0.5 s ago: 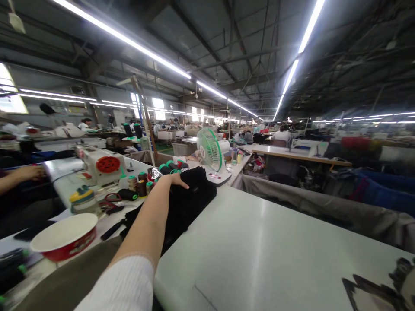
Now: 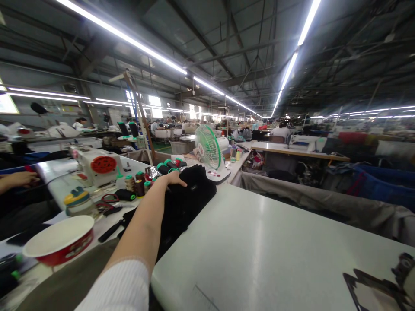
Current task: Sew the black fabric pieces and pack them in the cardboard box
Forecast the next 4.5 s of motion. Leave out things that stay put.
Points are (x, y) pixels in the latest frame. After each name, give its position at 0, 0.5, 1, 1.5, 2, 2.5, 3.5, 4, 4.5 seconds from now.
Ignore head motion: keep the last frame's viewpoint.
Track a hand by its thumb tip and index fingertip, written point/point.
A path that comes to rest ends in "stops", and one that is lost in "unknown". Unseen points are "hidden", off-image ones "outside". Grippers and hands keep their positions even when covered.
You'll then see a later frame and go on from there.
stack of black fabric pieces: (188, 181) (247, 197) outside outside outside outside outside outside outside
left hand: (186, 186)/(184, 180) (229, 205)/(225, 188) outside outside outside outside outside/(319, 295) outside/(334, 310) outside

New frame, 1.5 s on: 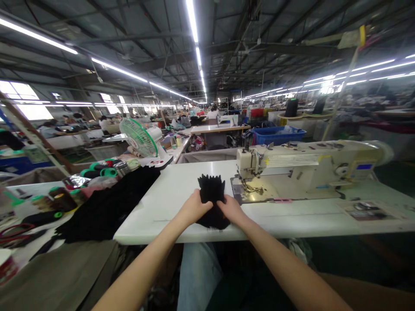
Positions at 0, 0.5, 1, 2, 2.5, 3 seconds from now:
stack of black fabric pieces: (212, 202) (216, 201) (215, 202) (217, 203) (218, 204) (222, 202)
left hand: (209, 203)/(204, 198) (217, 197)/(207, 197) (218, 200)/(213, 189) (215, 196)/(208, 188) (214, 205)/(211, 188) (222, 205)/(214, 188)
right hand: (215, 200)/(217, 201) (219, 192)/(222, 201) (218, 194)/(221, 197) (216, 195)/(221, 200) (216, 197)/(221, 204) (216, 188)/(223, 196)

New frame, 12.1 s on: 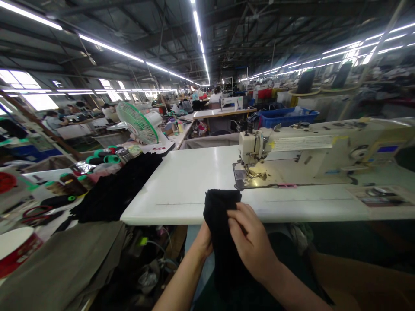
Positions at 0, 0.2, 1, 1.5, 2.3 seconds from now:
stack of black fabric pieces: (224, 235) (227, 234) (230, 229) (279, 231) outside
right hand: (234, 219)/(223, 218) (221, 224)/(222, 217) (229, 217)/(228, 208) (297, 214)/(296, 201) outside

